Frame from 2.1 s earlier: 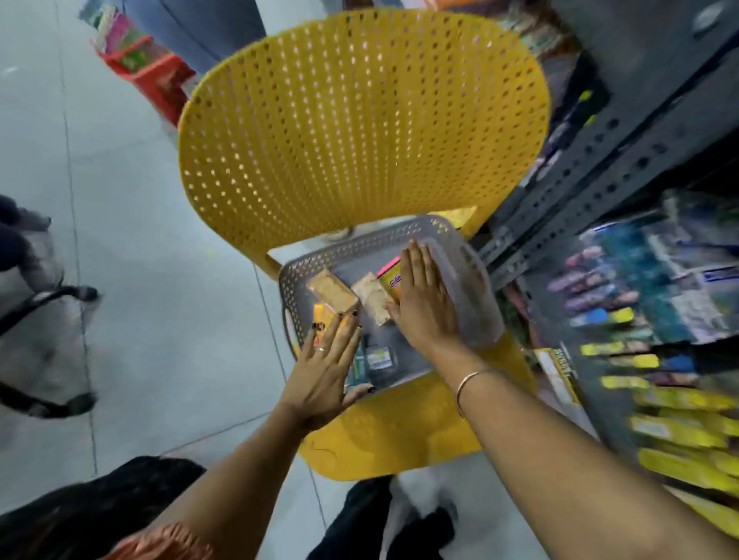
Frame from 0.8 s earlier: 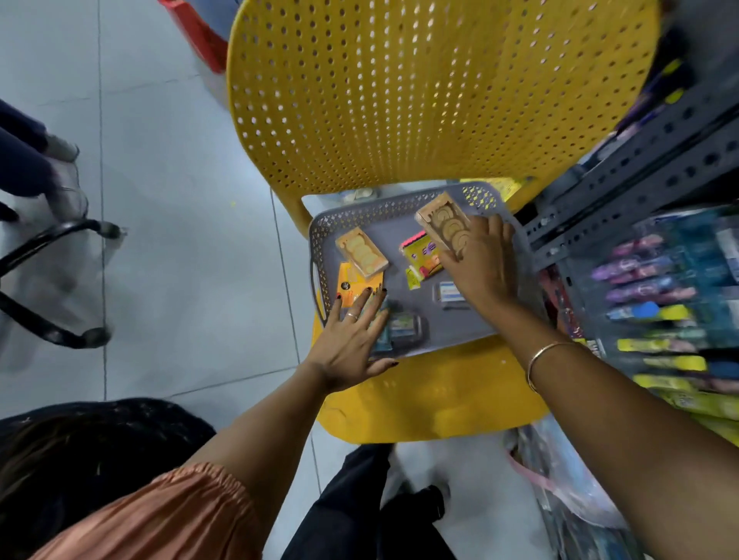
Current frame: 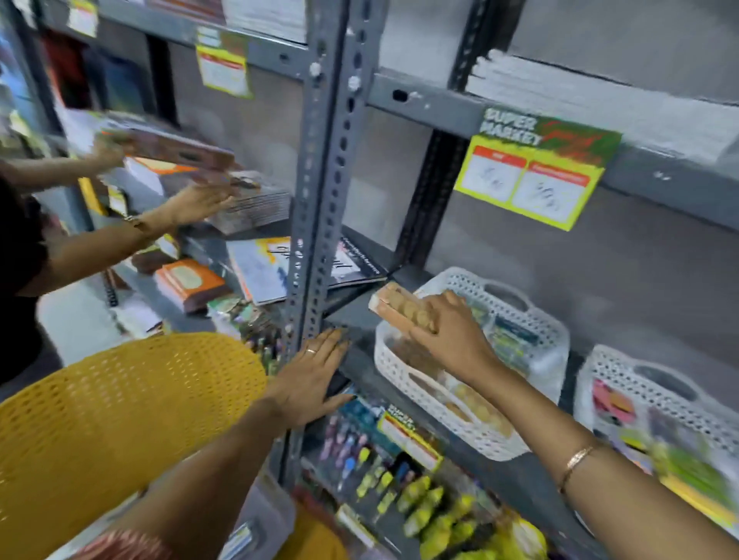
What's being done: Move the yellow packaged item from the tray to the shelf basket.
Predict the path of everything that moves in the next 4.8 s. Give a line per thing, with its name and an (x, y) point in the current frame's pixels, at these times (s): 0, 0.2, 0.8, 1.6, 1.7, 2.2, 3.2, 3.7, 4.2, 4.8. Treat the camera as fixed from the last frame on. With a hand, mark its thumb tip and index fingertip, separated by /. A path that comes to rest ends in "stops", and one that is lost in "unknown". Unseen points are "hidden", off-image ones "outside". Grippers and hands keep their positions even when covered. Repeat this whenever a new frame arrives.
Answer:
brown biscuit-shaped eraser pack: (404, 309) (436, 331) (418, 352) stops
blue and green striped eraser pack: outside outside outside outside outside outside outside (240, 442) (444, 322) (515, 350)
left hand: (358, 388)/(341, 346) (376, 391)/(363, 336) (376, 390)/(361, 348) (254, 476)/(235, 428) (209, 529)/(188, 482) outside outside (185, 518)/(161, 463) (360, 379)/(339, 339) (378, 383)/(364, 341)
right hand: (402, 324)/(410, 333) (425, 339)/(440, 340) (418, 369)/(424, 340) (278, 392)/(281, 377) (247, 449)/(247, 428) outside outside (245, 467)/(266, 436) (437, 347)/(458, 331) (508, 368)/(530, 358)

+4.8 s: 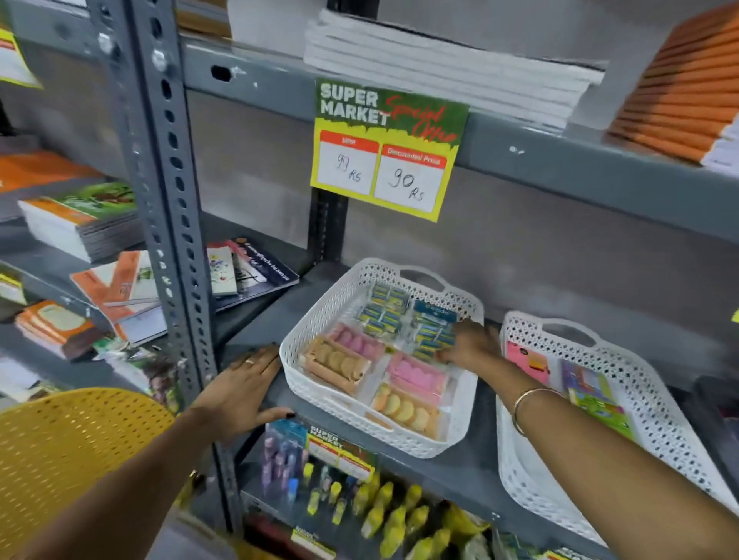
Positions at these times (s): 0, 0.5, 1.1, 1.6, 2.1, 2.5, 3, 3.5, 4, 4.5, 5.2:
yellow and pink sticky note pack: outside outside outside outside outside outside outside (83, 525) (216, 362) (535, 362) (570, 455)
left hand: (296, 404)/(277, 358) (297, 401)/(278, 358) (299, 403)/(282, 352) outside/(137, 501) outside outside outside outside (217, 482)/(201, 428) (487, 460)/(476, 394) (527, 528)/(494, 434)
right hand: (430, 355)/(450, 338) (442, 360)/(442, 339) (417, 343)/(429, 317) (184, 467)/(193, 450) outside outside outside (101, 555)/(84, 493) (230, 402)/(232, 336) (531, 389)/(533, 349) (571, 487)/(565, 420)

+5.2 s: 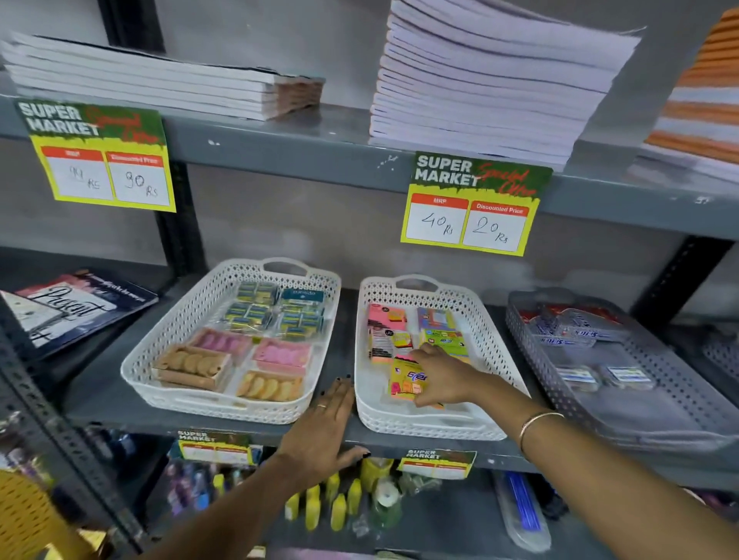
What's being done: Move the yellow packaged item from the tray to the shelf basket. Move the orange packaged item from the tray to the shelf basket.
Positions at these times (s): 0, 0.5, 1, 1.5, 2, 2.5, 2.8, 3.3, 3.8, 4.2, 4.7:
yellow and pink sticky note pack: (410, 379) (397, 393) (389, 395) (392, 391) (393, 390) (394, 391) (382, 387) stops
left hand: (374, 445)/(353, 382) (367, 435)/(347, 407) (366, 444)/(349, 402) (366, 444)/(347, 402) (367, 444)/(348, 404) (368, 443)/(351, 395) (349, 461)/(346, 403) outside outside outside outside
right hand: (413, 403)/(409, 354) (407, 406)/(391, 363) (405, 400)/(379, 371) (397, 409)/(393, 371) (399, 411)/(390, 369) (395, 410)/(386, 362) (342, 346)/(338, 321) (46, 473)/(40, 459) outside outside outside

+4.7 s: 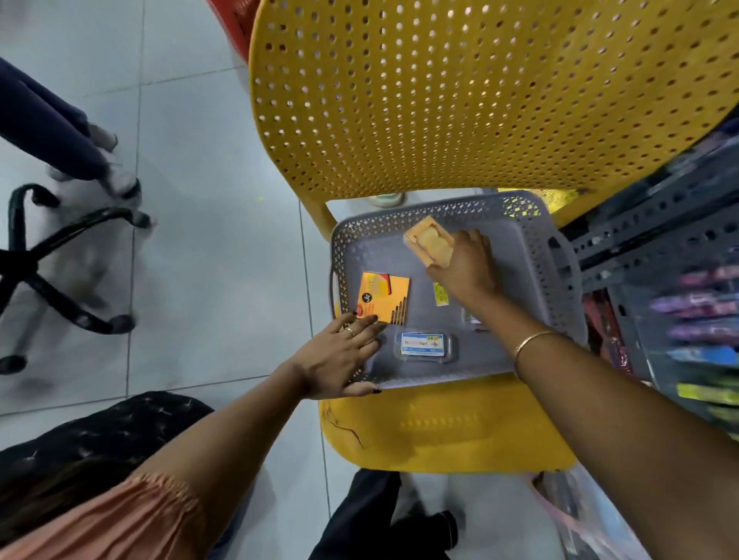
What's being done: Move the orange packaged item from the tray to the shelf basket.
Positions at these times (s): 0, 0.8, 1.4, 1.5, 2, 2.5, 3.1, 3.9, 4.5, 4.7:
left hand: (382, 379)/(375, 336) outside outside outside outside outside unknown

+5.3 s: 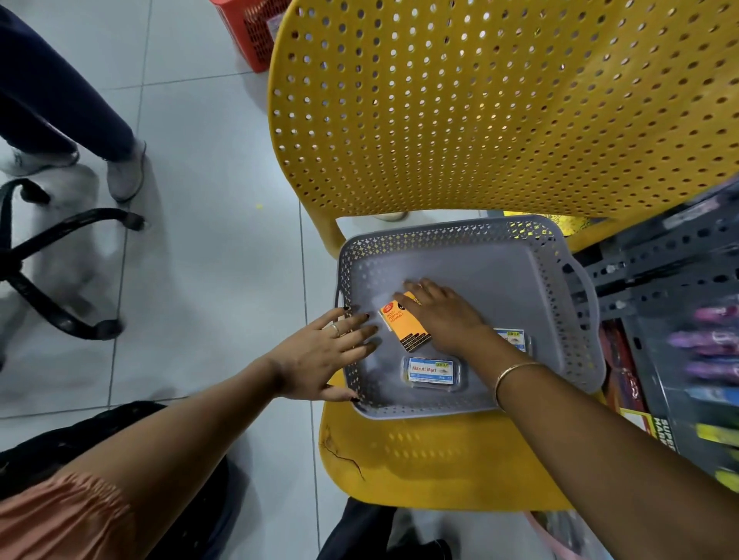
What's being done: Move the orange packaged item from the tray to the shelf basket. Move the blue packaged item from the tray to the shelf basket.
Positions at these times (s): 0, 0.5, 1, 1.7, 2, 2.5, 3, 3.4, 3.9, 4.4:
orange sticky note pack: (409, 322) (451, 291) hidden hidden hidden hidden hidden hidden hidden hidden
left hand: (362, 387)/(376, 335) (376, 386)/(388, 325) outside unknown
right hand: (428, 326)/(396, 283) (453, 321)/(457, 264) unknown

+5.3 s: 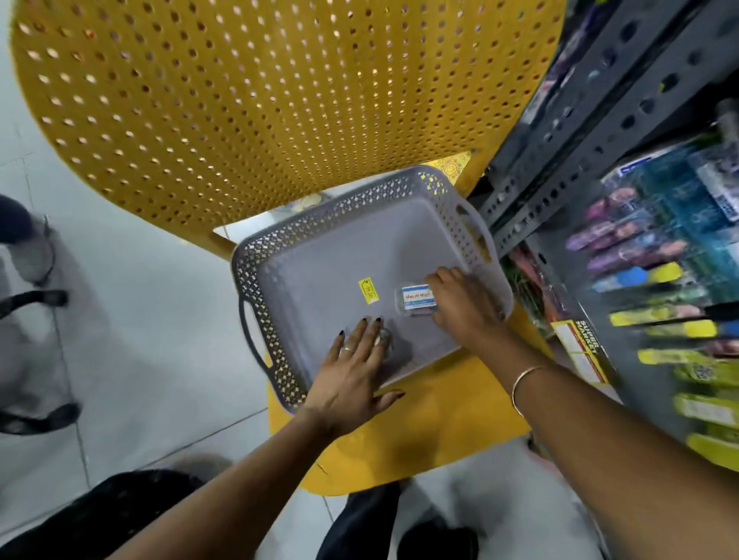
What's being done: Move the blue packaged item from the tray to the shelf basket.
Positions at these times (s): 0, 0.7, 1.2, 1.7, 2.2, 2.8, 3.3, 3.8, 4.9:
clear plastic box with blue label: (419, 298) outside hidden hidden hidden hidden hidden hidden hidden
left hand: (400, 389)/(381, 334) (514, 342)/(458, 242) unknown
right hand: (436, 305)/(429, 278) (695, 204)/(733, 111) unknown

